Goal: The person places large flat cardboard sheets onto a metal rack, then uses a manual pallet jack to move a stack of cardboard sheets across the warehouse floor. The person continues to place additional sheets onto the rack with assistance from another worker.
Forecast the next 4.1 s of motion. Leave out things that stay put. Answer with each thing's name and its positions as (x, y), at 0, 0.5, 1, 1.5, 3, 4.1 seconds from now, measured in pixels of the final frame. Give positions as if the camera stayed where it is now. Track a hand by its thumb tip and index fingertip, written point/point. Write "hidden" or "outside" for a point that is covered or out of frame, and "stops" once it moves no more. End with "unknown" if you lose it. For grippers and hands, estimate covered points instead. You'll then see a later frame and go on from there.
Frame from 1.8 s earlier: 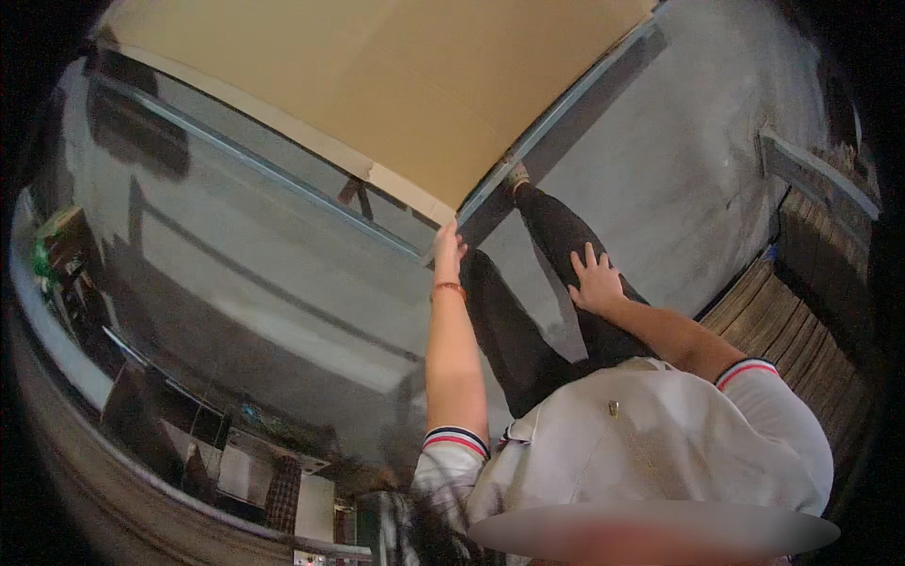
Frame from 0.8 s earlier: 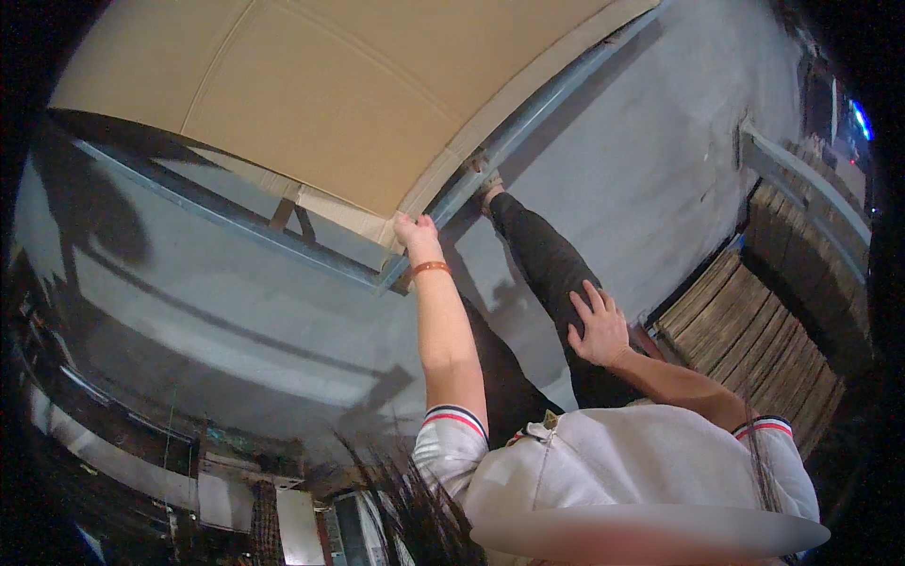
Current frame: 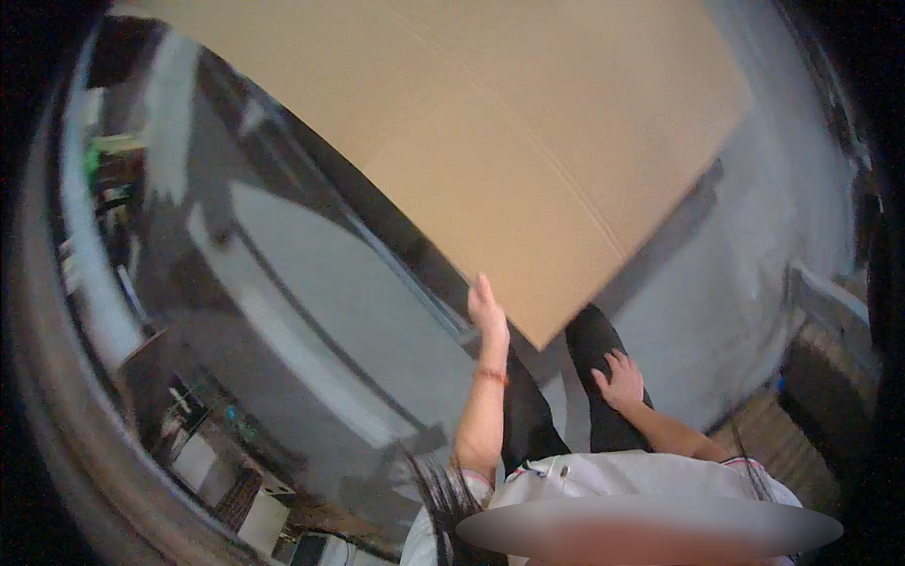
large flat cardboard sheet: (481, 120) outside hidden hidden hidden hidden
left hand: (478, 277)/(485, 279) (395, 371)/(421, 365) outside unknown
right hand: (595, 375)/(609, 351) (853, 244)/(817, 159) unknown

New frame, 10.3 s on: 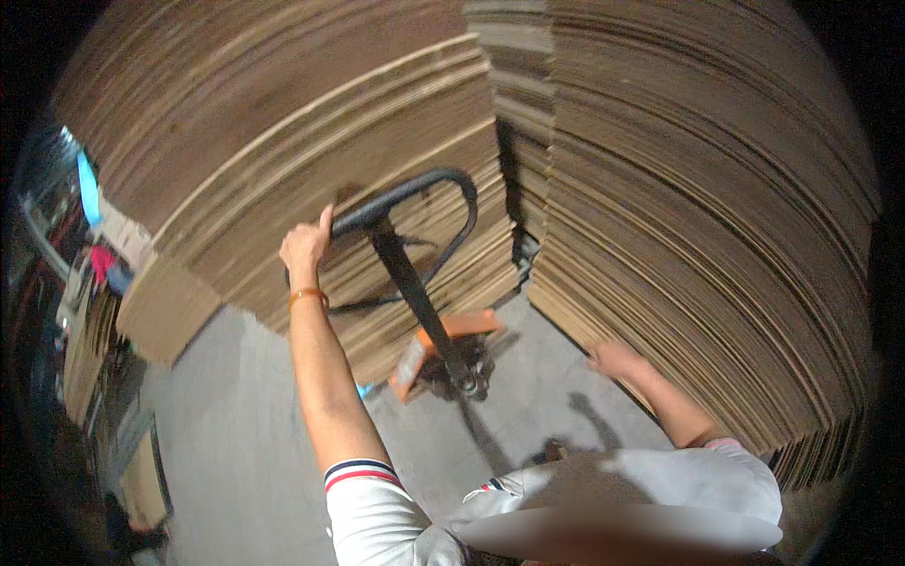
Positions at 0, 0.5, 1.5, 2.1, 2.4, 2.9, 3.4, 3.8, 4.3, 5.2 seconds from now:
orange manual pallet jack: (441, 337) (470, 367) (488, 401) (497, 408) (477, 390) (493, 397) (480, 393) (480, 386) (502, 398) (489, 396)
left hand: (328, 208)/(310, 233) (428, 368)/(399, 388) (559, 547)/(543, 544) (556, 546)/(535, 543) (590, 560)/(585, 557) (597, 558)/(580, 554) (608, 559)/(590, 557) (616, 558)/(605, 557) (619, 544)/(594, 543) (623, 557)/(606, 554)
right hand: (586, 367)/(589, 350) (542, 321)/(534, 298) (632, 479)/(629, 468) (636, 479)/(626, 466) (640, 519)/(636, 512) (649, 501)/(646, 490) (654, 505)/(654, 491) (659, 517)/(652, 505) (666, 491)/(662, 471) (671, 511)/(667, 499)

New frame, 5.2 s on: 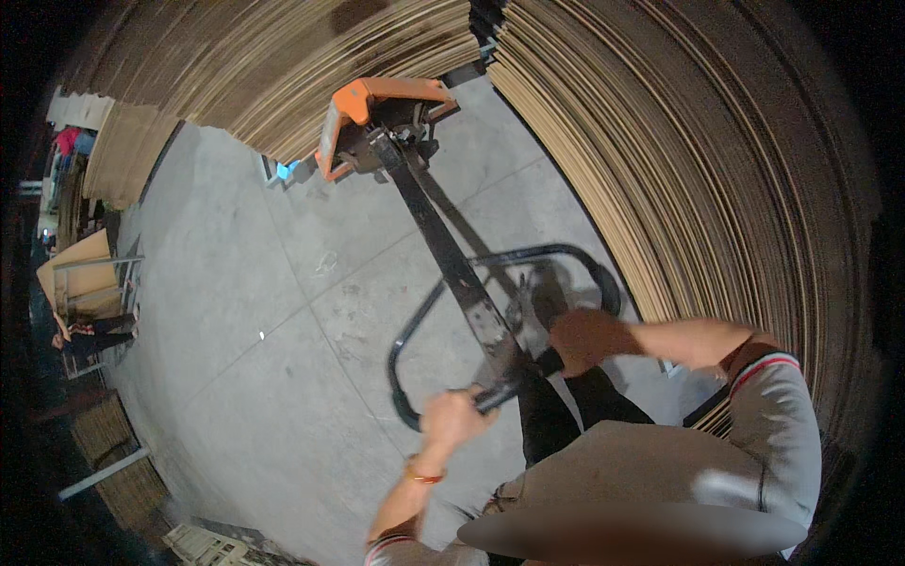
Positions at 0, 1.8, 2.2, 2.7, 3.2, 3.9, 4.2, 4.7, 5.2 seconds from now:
orange manual pallet jack: (399, 170) (423, 198) (443, 238) (459, 246) (460, 265) (463, 351) (446, 244) (438, 220) (403, 324)
left hand: (494, 407)/(477, 394) (522, 395)/(515, 394) (516, 434)/(504, 424) (526, 420)/(519, 414) (544, 464)/(535, 458) (530, 513)/(518, 495) (549, 484)/(541, 479) (544, 468)/(535, 462) (540, 508)/(525, 491)
right hand: (569, 370)/(570, 351) (568, 373)/(571, 367) (575, 393)/(579, 377) (575, 403)/(576, 393) (598, 445)/(597, 427) (612, 467)/(617, 443) (600, 465)/(602, 446) (592, 438)/(594, 424) (631, 466)/(636, 445)

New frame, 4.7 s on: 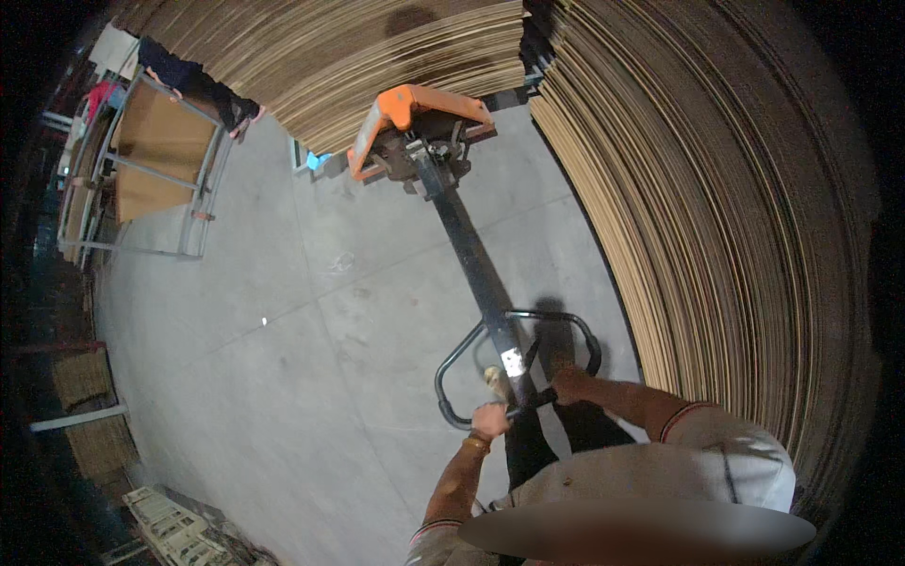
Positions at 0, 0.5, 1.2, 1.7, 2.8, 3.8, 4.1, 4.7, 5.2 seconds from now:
orange manual pallet jack: (434, 181) (396, 205) (318, 237) (248, 228) (243, 200) (204, 205) (206, 200) (204, 202) (202, 190)
tall cardboard stack on a metal base: (368, 59) (368, 59) (368, 59) (368, 59) (368, 59) outside outside outside outside
left hand: (510, 418)/(502, 412) (498, 428)/(484, 408) (432, 445)/(432, 429) (269, 385)/(274, 358) (232, 326)/(243, 303) (196, 255)/(213, 234) (197, 237)/(212, 219) (197, 228)/(210, 212) (195, 207)/(211, 192)
right hand: (561, 397)/(563, 384) (592, 387)/(596, 368) (582, 422)/(602, 388) (407, 414)/(433, 381) (309, 382)/(323, 370) (217, 320)/(231, 305) (211, 297)/(223, 290) (205, 291)/(215, 284) (195, 266)/(204, 264)

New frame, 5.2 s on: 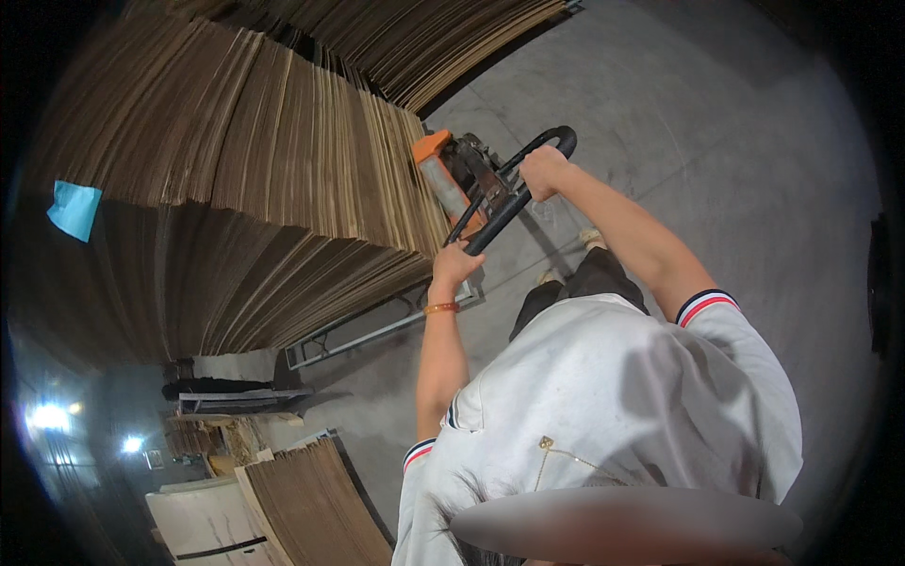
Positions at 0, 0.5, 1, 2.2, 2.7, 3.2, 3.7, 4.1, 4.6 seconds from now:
orange manual pallet jack: (467, 175) (451, 176) (453, 180) (445, 173) (439, 172) (428, 207) (424, 216) (430, 230) (404, 245)
tall cardboard stack on a metal base: (240, 205) (299, 234) (319, 239) (337, 226) (340, 212) (320, 206) (306, 196) (292, 201) (316, 204)
left hand: (482, 259)/(468, 252) (496, 253)/(484, 247) (508, 238)/(494, 231) (511, 218)/(501, 217) (500, 216)/(492, 216) (497, 213)/(486, 214) (481, 215)/(471, 214) (487, 223)/(475, 220) (473, 268)/(464, 260)
right hand: (543, 189)/(540, 184) (556, 177)/(550, 171) (559, 160)/(551, 154) (552, 144)/(544, 140) (545, 146)/(537, 142) (530, 142)/(526, 134) (525, 143)/(515, 132) (536, 147)/(521, 133) (547, 167)/(538, 153)

